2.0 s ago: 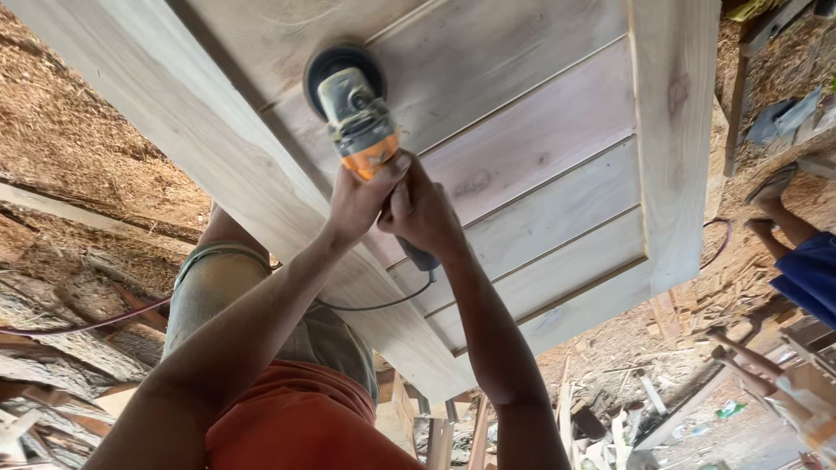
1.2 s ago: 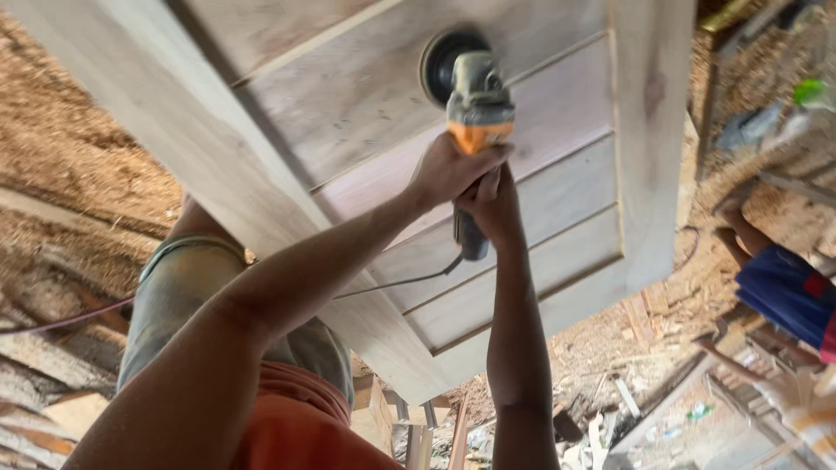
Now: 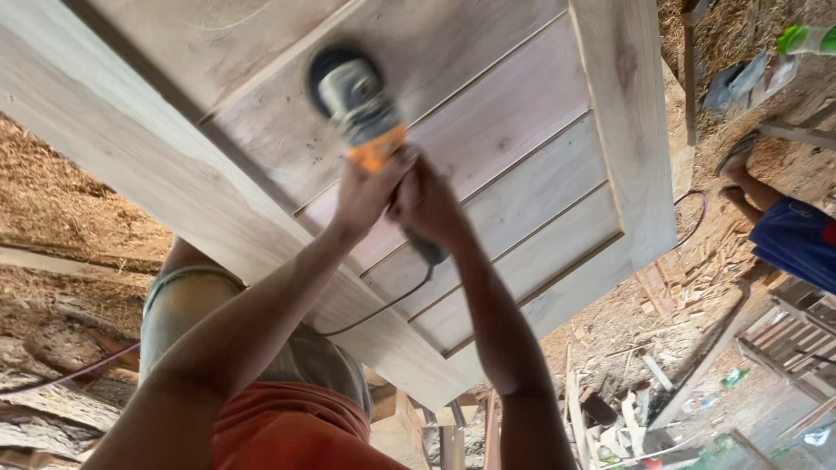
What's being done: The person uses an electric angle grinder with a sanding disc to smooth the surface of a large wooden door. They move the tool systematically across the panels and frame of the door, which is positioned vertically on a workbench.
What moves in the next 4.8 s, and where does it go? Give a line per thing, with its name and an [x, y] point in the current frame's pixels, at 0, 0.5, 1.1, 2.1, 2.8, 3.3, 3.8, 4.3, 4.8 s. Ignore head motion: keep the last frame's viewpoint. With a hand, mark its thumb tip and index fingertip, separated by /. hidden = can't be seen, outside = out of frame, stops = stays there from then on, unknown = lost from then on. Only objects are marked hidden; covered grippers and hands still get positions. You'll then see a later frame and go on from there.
orange and black angle grinder: [372, 144] [542, 88] [381, 159] [305, 134] [386, 206] [513, 53] [569, 58] [398, 212] [362, 237]
right hand: [392, 194]/[398, 149] [534, 50]/[544, 25] [396, 212]/[405, 167] [333, 197]/[343, 149] [402, 242]/[406, 209] [508, 100]/[506, 91] [538, 121]/[565, 87] [407, 248]/[419, 222] [383, 269]/[389, 229]

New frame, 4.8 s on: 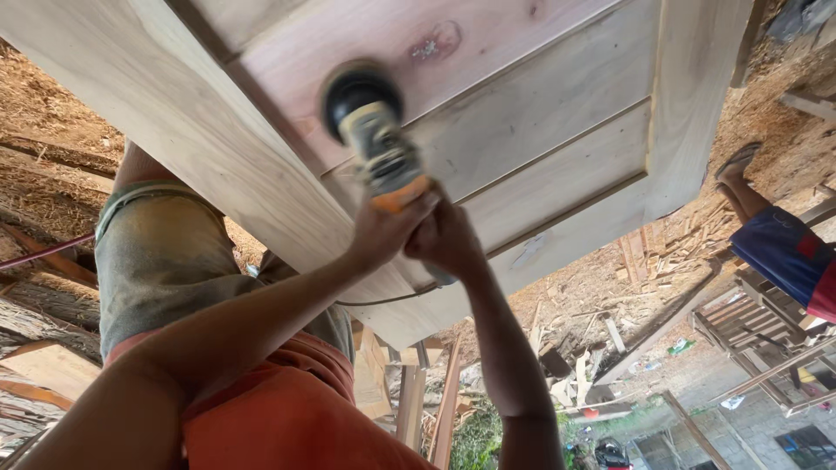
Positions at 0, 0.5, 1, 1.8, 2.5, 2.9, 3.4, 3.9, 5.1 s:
orange and black angle grinder: [398, 189] [670, 35] [383, 180] [670, 13] [430, 101] [415, 121] outside outside outside
left hand: [433, 195]/[431, 190] [691, 66]/[662, 65] [430, 178]/[426, 174] [710, 42]/[682, 44] [471, 114]/[465, 115] [449, 143]/[449, 138] [649, 14]/[622, 33] [720, 2]/outside outside
right hand: [411, 227]/[423, 186] [607, 98]/[637, 74] [412, 213]/[415, 164] [624, 78]/[644, 57] [428, 166]/[448, 111] [424, 173]/[436, 133] [574, 67]/[594, 28] [648, 39]/[670, 20] outside

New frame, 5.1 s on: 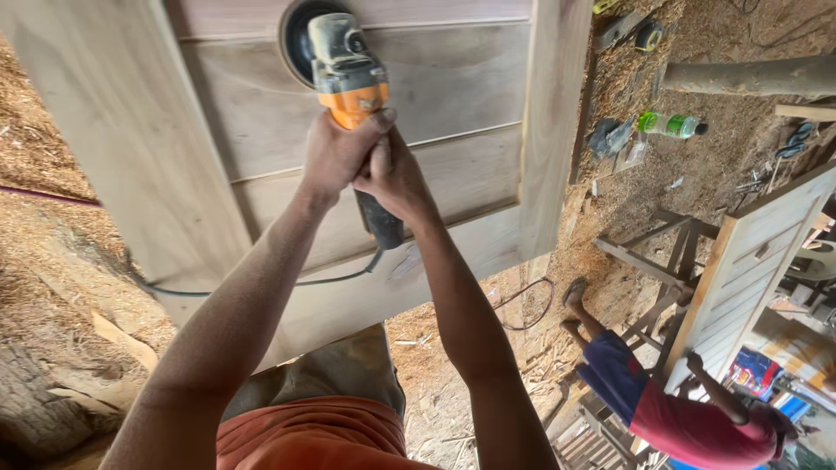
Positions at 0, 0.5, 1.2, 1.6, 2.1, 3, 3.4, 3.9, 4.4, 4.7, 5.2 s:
orange and black angle grinder: [354, 101] [442, 77] [334, 76] [199, 31] [280, 75] [426, 147] [311, 154] [233, 152] [336, 213] [373, 203] [380, 211]
left hand: [387, 115]/[379, 119] [466, 92]/[456, 100] [353, 94]/[348, 100] [215, 38]/[223, 54] [299, 79]/[301, 95] [445, 164]/[430, 162] [332, 164]/[326, 172] [255, 165]/[262, 167] [357, 222]/[351, 220] [394, 212]/[387, 212] [399, 224]/[386, 214]
right hand: [349, 168]/[369, 119] [427, 135]/[445, 101] [325, 148]/[345, 110] [218, 117]/[231, 61] [283, 149]/[302, 96] [401, 202]/[424, 168] [305, 215]/[323, 170] [245, 211]/[261, 163] [330, 263]/[348, 218] [366, 252]/[380, 214] [370, 262]/[388, 218]

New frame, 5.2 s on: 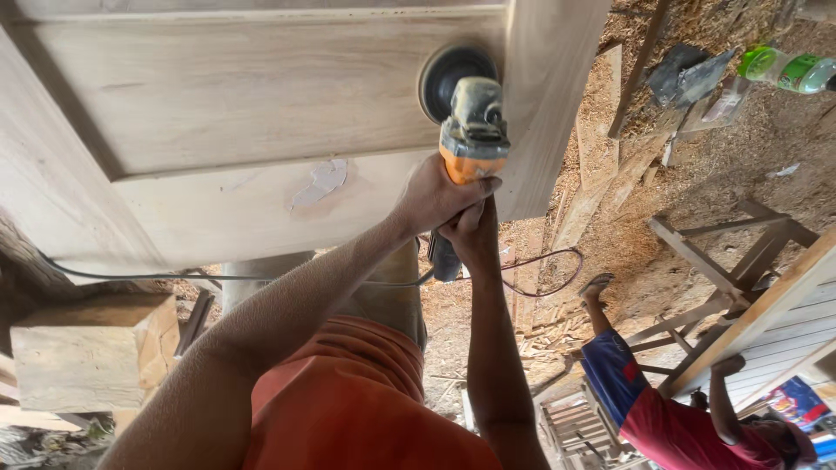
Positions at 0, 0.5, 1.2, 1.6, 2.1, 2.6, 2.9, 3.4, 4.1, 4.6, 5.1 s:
orange and black angle grinder: [472, 161] [350, 137] [294, 111] [472, 146] [459, 87] [293, 28] [261, 41] [518, 111] [274, 181] [331, 174] [350, 166]
left hand: [494, 185]/[479, 168] [367, 150]/[366, 150] [322, 123]/[321, 123] [493, 170]/[484, 157] [478, 112]/[459, 114] [309, 44]/[312, 58] [297, 53]/[301, 66] [527, 144]/[508, 128] [305, 194]/[310, 193] [353, 194]/[355, 185] [366, 187]/[366, 181]
right hand: [435, 209]/[472, 171] [339, 196]/[367, 154] [303, 173]/[328, 115] [432, 196]/[469, 158] [417, 149]/[456, 111] [284, 102]/[314, 65] [281, 126]/[309, 69] [471, 171]/[503, 143] [299, 197]/[309, 186] [344, 183]/[350, 179] [361, 176]/[364, 167]

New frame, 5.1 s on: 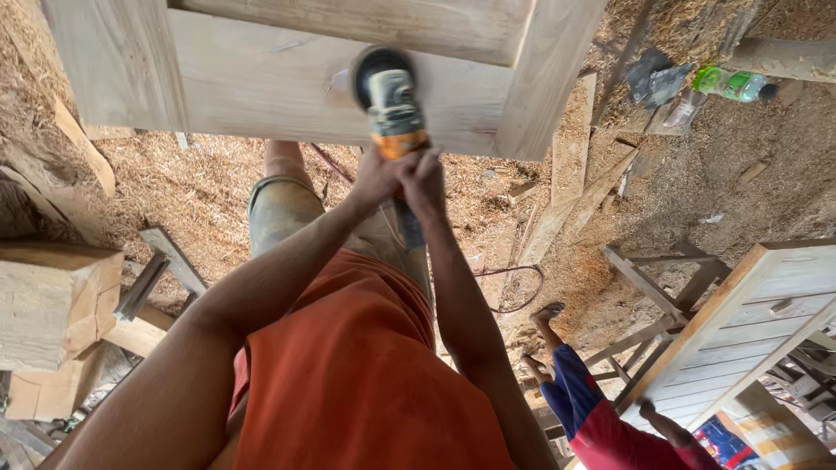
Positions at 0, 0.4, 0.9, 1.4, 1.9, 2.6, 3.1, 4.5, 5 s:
orange and black angle grinder: [400, 141] [404, 134] [294, 121] [405, 114] [363, 126] [460, 100] [418, 123] [416, 131] [495, 108]
left hand: [417, 158]/[413, 156] [419, 149]/[417, 143] [325, 133]/[332, 126] [417, 136]/[412, 131] [385, 140]/[386, 134] [475, 121]/[465, 119] [440, 141]/[434, 140] [435, 146]/[432, 143] [513, 131]/[499, 127]
right hand: [409, 151]/[407, 147] [404, 145]/[417, 139] [310, 135]/[325, 123] [403, 134]/[419, 126] [367, 135]/[387, 128] [462, 116]/[476, 113] [421, 134]/[428, 128] [418, 146]/[427, 142] [496, 123]/[514, 128]

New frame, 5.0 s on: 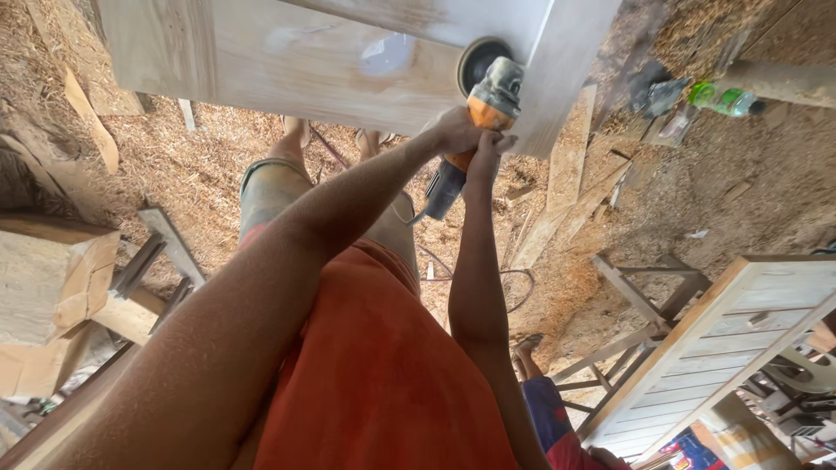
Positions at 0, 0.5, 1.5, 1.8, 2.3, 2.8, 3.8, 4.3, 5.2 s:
orange and black angle grinder: [489, 115] [403, 73] [431, 174] [458, 182] [450, 190] [319, 176] [453, 167] [333, 154] [407, 139]
left hand: [503, 139]/[491, 134] [417, 88]/[415, 92] [446, 192]/[442, 181] [476, 205]/[473, 199] [465, 217]/[459, 210] [341, 194]/[349, 183] [460, 188]/[455, 187] [359, 169]/[363, 162] [429, 154]/[428, 152]
right hand: [488, 130]/[508, 136] [407, 88]/[417, 83] [431, 184]/[441, 181] [456, 192]/[465, 186] [449, 203]/[457, 196] [320, 195]/[344, 175] [450, 178]/[457, 174] [338, 170]/[358, 157] [416, 145]/[417, 155]

